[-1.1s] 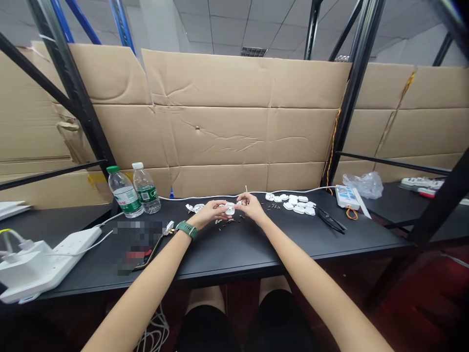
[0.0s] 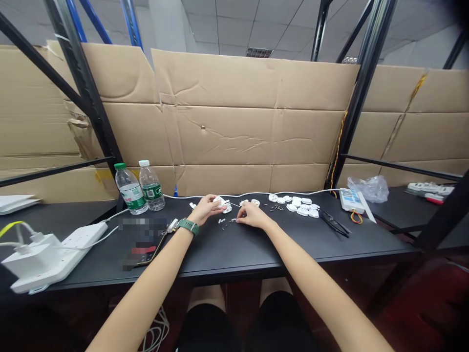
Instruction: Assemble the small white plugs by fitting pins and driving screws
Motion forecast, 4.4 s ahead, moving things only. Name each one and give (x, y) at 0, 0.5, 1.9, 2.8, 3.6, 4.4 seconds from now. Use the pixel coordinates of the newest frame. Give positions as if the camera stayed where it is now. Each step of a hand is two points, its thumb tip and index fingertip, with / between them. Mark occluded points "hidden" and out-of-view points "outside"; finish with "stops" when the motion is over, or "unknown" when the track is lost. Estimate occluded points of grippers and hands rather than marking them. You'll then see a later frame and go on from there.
small round white plug: (219, 201) (221, 204) (219, 201) (215, 202) (218, 202) (230, 210)
small red and blue screwdriver: (240, 206) (240, 202) (265, 195) (234, 211) (237, 207) (242, 196)
left hand: (224, 200)/(219, 198) (228, 204)/(226, 200) (224, 201)/(223, 196) (219, 198)/(218, 195) (222, 205)/(222, 198) (234, 214)/(234, 205)
right hand: (237, 221)/(237, 221) (239, 210)/(239, 212) (265, 205)/(260, 202) (234, 217)/(228, 219) (236, 215)/(234, 217) (236, 207)/(234, 205)

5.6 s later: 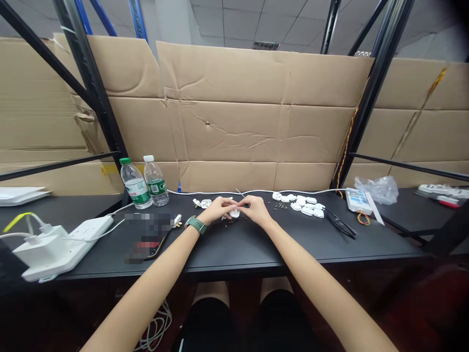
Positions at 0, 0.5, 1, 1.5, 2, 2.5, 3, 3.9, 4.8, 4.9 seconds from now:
small round white plug: (234, 212) (229, 203) (223, 201) (228, 203) (233, 208) (233, 208) (234, 209) (234, 211) stops
left hand: (239, 207)/(240, 207) (232, 200)/(233, 199) (226, 197)/(226, 195) (230, 199)/(231, 197) (237, 204)/(238, 202) (236, 204)/(238, 203) (238, 205)/(239, 204) (238, 207)/(238, 207) stops
right hand: (237, 207)/(236, 207) (234, 212)/(232, 212) (231, 222)/(228, 223) (238, 205)/(236, 206) (238, 203)/(237, 202) (237, 204)/(236, 205) (237, 204)/(237, 206) (239, 206)/(238, 207) stops

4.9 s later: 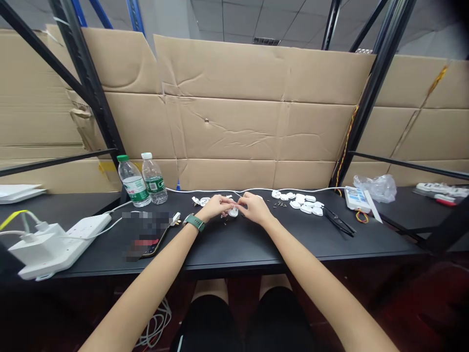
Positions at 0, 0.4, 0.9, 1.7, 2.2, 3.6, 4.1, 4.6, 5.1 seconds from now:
small round white plug: (233, 211) (233, 211) (233, 211) (233, 211) (232, 210) (225, 202) stops
left hand: (236, 206)/(238, 207) (237, 207)/(238, 206) (237, 206)/(238, 206) (238, 207)/(238, 207) (237, 206)/(237, 205) (230, 200)/(230, 198) (227, 197)/(227, 196) (226, 199)/(227, 197) (223, 200)/(228, 198)
right hand: (236, 206)/(238, 207) (237, 206)/(239, 208) (237, 206)/(239, 207) (237, 207)/(238, 208) (237, 205)/(237, 206) (252, 206)/(245, 208) (240, 212)/(237, 214) (237, 217)/(234, 217) (237, 216)/(234, 218)

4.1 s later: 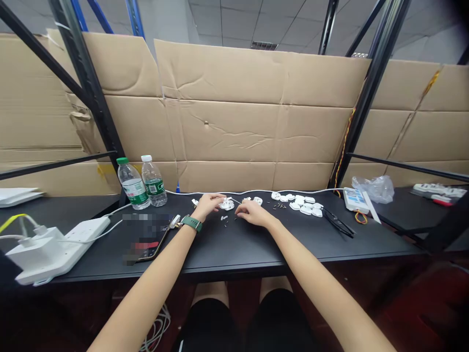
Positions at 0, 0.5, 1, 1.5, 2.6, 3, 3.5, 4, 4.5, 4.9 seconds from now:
small round white plug: (224, 203) (223, 204) (224, 204) (227, 203) (234, 212) stops
left hand: (227, 199)/(226, 198) (226, 200)/(227, 198) (223, 202)/(228, 200) (230, 204)/(231, 199) (238, 215)/(241, 210) stops

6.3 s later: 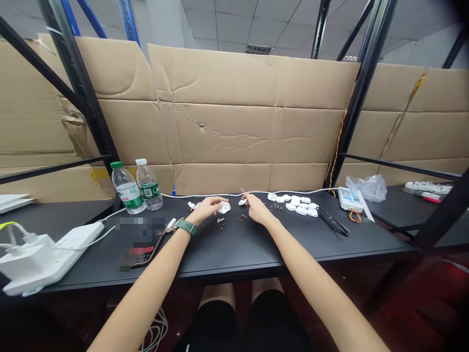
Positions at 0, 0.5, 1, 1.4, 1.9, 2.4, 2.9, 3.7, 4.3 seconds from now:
small red and blue screwdriver: (245, 197) (238, 197) (245, 194) (239, 199) (237, 199) stops
left hand: (228, 206)/(230, 203) (231, 206)/(232, 207) (230, 205)/(229, 199) (228, 204)/(225, 197) (228, 205)/(224, 198) (226, 204)/(224, 198) (223, 202)/(224, 196) stops
right hand: (252, 207)/(241, 201) (244, 207)/(233, 205) (247, 200)/(245, 189) (244, 196)/(239, 197) (243, 197)/(238, 199) (240, 202)/(239, 201) (239, 199)/(239, 211) (240, 198)/(240, 209) (238, 201)/(236, 206)

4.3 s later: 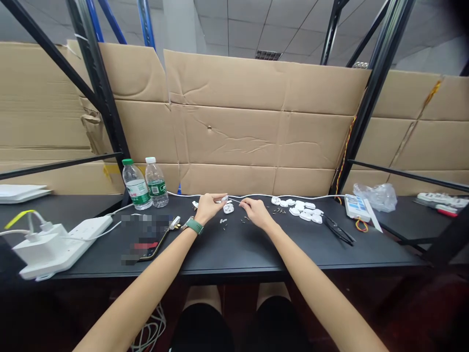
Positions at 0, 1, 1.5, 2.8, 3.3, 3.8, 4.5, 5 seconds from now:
small round white plug: (223, 200) (218, 209) hidden (216, 213) stops
small red and blue screwdriver: (240, 203) (247, 207) hidden (249, 214) stops
left hand: (228, 201)/(227, 195) (221, 201)/(224, 202) (237, 203)/(244, 204) (197, 230)/(186, 216) (197, 231)/(186, 217) (197, 231)/(190, 219) (198, 231)/(193, 221) (206, 222)/(210, 215)
right hand: (242, 203)/(239, 208) (249, 210)/(247, 211) (237, 206)/(233, 206) (258, 218)/(252, 210) (258, 220)/(252, 215) (264, 224)/(265, 214) (264, 224)/(264, 216) (254, 223)/(252, 218)

